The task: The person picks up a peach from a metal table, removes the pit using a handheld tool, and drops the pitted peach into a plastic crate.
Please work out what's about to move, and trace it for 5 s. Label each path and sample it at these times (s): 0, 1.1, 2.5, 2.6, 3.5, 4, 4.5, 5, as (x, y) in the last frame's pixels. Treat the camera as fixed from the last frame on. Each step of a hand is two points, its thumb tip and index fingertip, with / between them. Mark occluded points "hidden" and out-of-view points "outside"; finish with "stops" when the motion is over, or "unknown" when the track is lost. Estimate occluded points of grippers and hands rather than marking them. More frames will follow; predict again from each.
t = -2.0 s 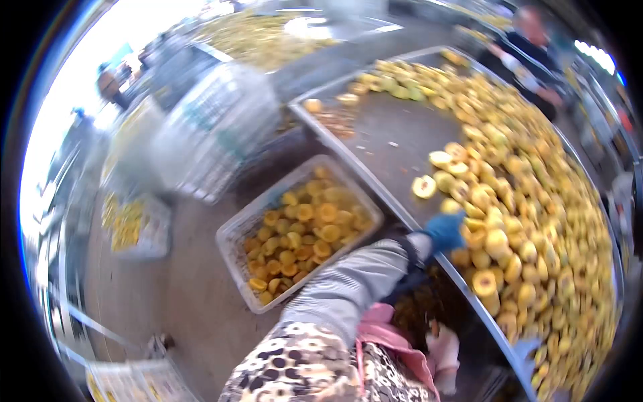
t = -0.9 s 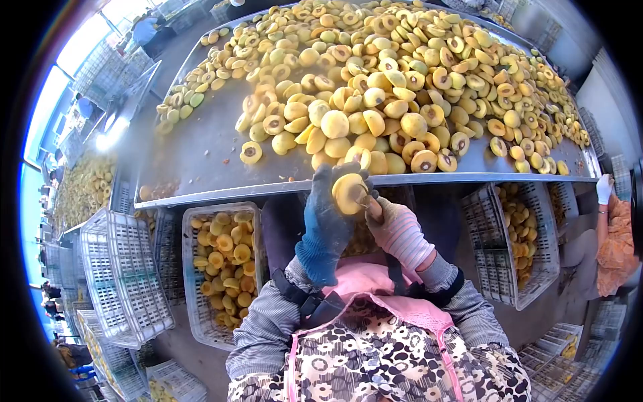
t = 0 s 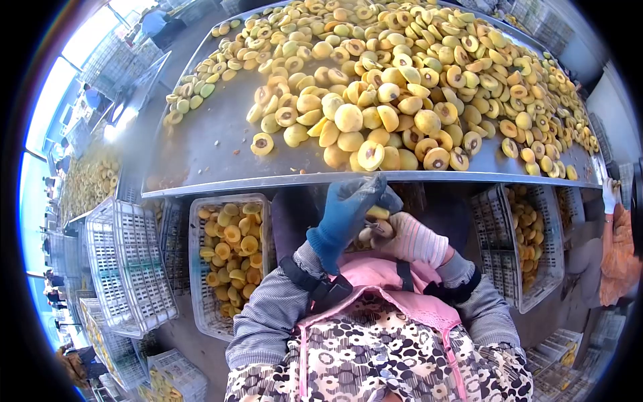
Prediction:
metal pitting tool: (376, 229) (373, 200) (371, 224) (368, 238) (385, 217) (382, 196) (378, 218) (373, 237)
yellow peach half: (262, 144) (273, 149) (369, 206) (369, 219) hidden hidden hidden hidden
yellow peach half: (295, 135) (295, 135) (295, 135) (295, 135) (293, 151) (359, 182) (370, 192) (300, 212)
left hand: (376, 173)/(386, 191) (274, 141)/(275, 138) (366, 184)/(365, 162) (364, 173)/(386, 174) (292, 133)/(292, 134) (340, 164)/(358, 147) (372, 179)/(366, 163) (296, 191)/(307, 193)
right hand: (370, 236)/(366, 229) (379, 211)/(379, 199) (366, 239)/(358, 224) (362, 259)/(345, 247) (382, 219)/(384, 217) (376, 212)/(379, 179) (373, 229)/(371, 208) (376, 254)/(370, 248)

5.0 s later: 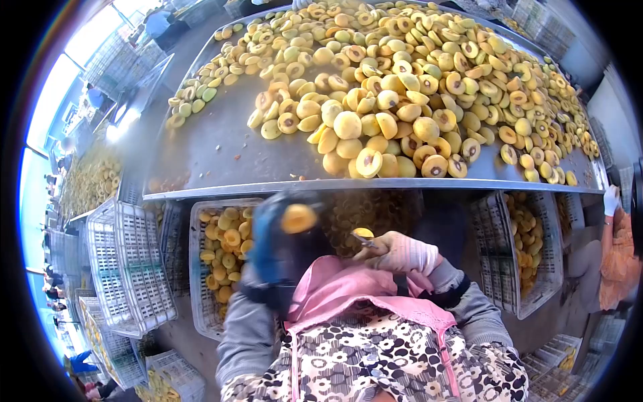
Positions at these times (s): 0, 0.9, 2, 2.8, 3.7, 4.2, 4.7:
metal pitting tool: (370, 243) (376, 199) (356, 237) (392, 223) (385, 206) (387, 207) (391, 206)
yellow peach half: (335, 163) (317, 160) (348, 212) hidden hidden hidden hidden
yellow peach half: (348, 125) (348, 125) (348, 125) (341, 123) (366, 191) (373, 197) (373, 195)
left hand: (294, 198)/(305, 200) (304, 151)/(314, 141) (317, 180)/(343, 176) (344, 120)/(339, 105) (373, 186)/(371, 162) (379, 192)/(377, 165) (378, 187)/(376, 159)
right hand: (373, 260)/(367, 254) (373, 212)/(373, 199) (356, 264)/(348, 261) (394, 232)/(395, 226) (383, 215)/(387, 189) (386, 210)/(388, 196) (388, 207)/(388, 193)

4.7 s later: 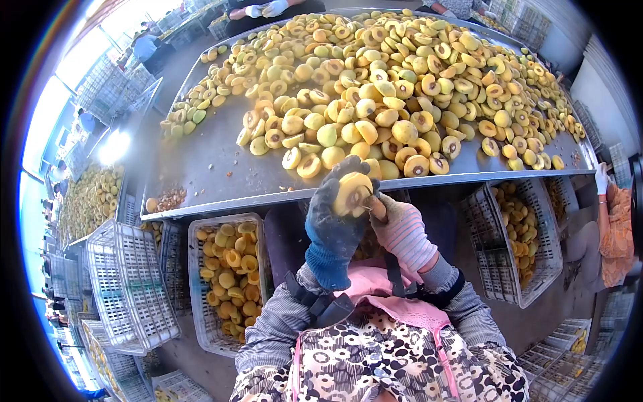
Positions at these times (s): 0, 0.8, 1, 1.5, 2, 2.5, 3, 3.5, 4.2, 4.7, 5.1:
metal pitting tool: (374, 206) (370, 222) (370, 244) (385, 232) (381, 208) (427, 177) (289, 19) hidden hidden hidden hidden
yellow peach half: (353, 194) (369, 204) (366, 234) hidden hidden hidden hidden hidden hidden hidden hidden
left hand: (355, 186)/(352, 161) (355, 184)/(368, 179) (368, 200)/(386, 210) (217, 284)/(210, 283) (258, 222)/(251, 206) unknown
right hand: (370, 207)/(370, 194) (363, 234)/(366, 229) (356, 256)/(344, 247) (383, 239)/(386, 231) (389, 217)/(391, 204) (432, 188)/(428, 164) (356, 0)/(360, 8) (232, 29)/(239, 27) (237, 49)/(243, 45) (221, 58)/(228, 52) (229, 62)/(234, 57)

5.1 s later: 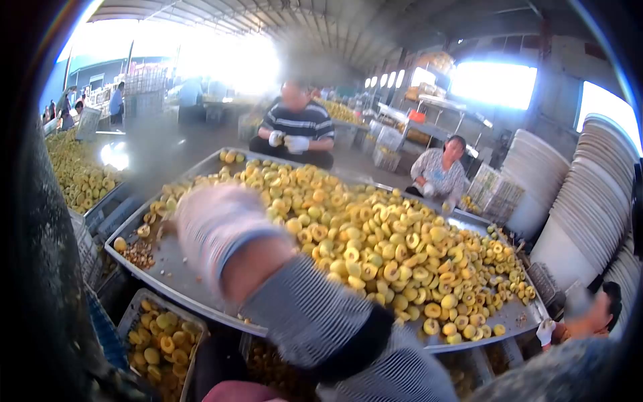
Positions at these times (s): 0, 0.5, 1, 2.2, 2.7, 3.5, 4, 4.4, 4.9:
metal pitting tool: hidden (324, 288) (328, 364) (332, 373) (327, 368) (354, 389) (359, 356) (318, 353) (300, 365)
yellow peach half: hidden hidden hidden (170, 218) (131, 212) (80, 203) (213, 305) (286, 339) (260, 344)
left hand: (290, 311)/(277, 267) (275, 288)/(266, 240) (253, 265)/(245, 191) (172, 230)/(172, 218) (112, 211)/(112, 211) (74, 191)/(78, 192) (225, 310)/(211, 288) (289, 342)/(285, 321) (248, 320)/(268, 327)
right hand: (269, 229)/(271, 222) (350, 303)/(347, 293) (326, 368)/(320, 358) (325, 378)/(326, 365) (319, 372)/(321, 362) (353, 391)/(353, 381) (351, 359)/(355, 345) (307, 359)/(310, 342) (295, 376)/(298, 357)

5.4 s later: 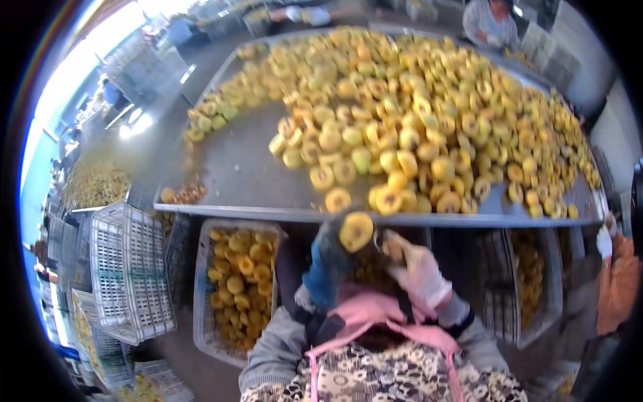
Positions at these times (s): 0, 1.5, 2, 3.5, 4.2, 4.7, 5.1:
metal pitting tool: (388, 246) (385, 271) (393, 273) (384, 237) (385, 252) (382, 275) (392, 263)
yellow peach half: (356, 231) (381, 251) (281, 273) hidden hidden hidden hidden
yellow peach half: (338, 200) (338, 200) (338, 200) (367, 225) (381, 233) (312, 239) hidden
left hand: (348, 226)/(353, 212) (373, 219)/(383, 224) (279, 257)/(281, 263) (377, 215)/(371, 192) (375, 215)/(380, 208) (299, 216)/(307, 220) (303, 170)/(288, 164)
right hand: (386, 263)/(389, 230) (379, 274)/(374, 274) (398, 277)/(396, 271) (381, 249)/(382, 219) (381, 259)/(377, 249) (381, 285)/(375, 282) (391, 262)/(396, 261)

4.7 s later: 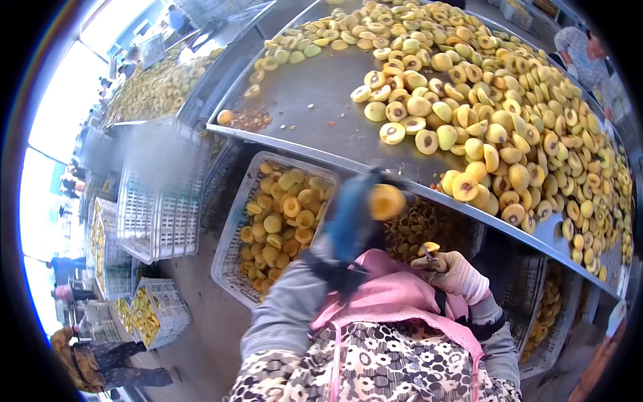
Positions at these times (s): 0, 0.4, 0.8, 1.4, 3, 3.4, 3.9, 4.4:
metal pitting tool: (433, 260) (442, 251) (446, 222) (428, 222) (432, 245) (437, 256) stops
yellow peach half: (392, 133) (392, 133) (404, 144) (420, 205) (301, 231) hidden hidden hidden
left hand: (381, 173)/(387, 180) (385, 128)/(371, 116) (416, 136)/(412, 130) (413, 180)/(421, 173) (296, 209)/(308, 214) (281, 202)/(270, 199) (306, 182)/(293, 169) (299, 238)/(297, 235)
right hand: (430, 271)/(423, 265) (442, 250)/(445, 251) (442, 229)/(442, 219) (421, 232)/(424, 213) (434, 259)/(432, 253) (433, 265)/(435, 257) (431, 263)/(435, 263) (429, 255)/(434, 257)

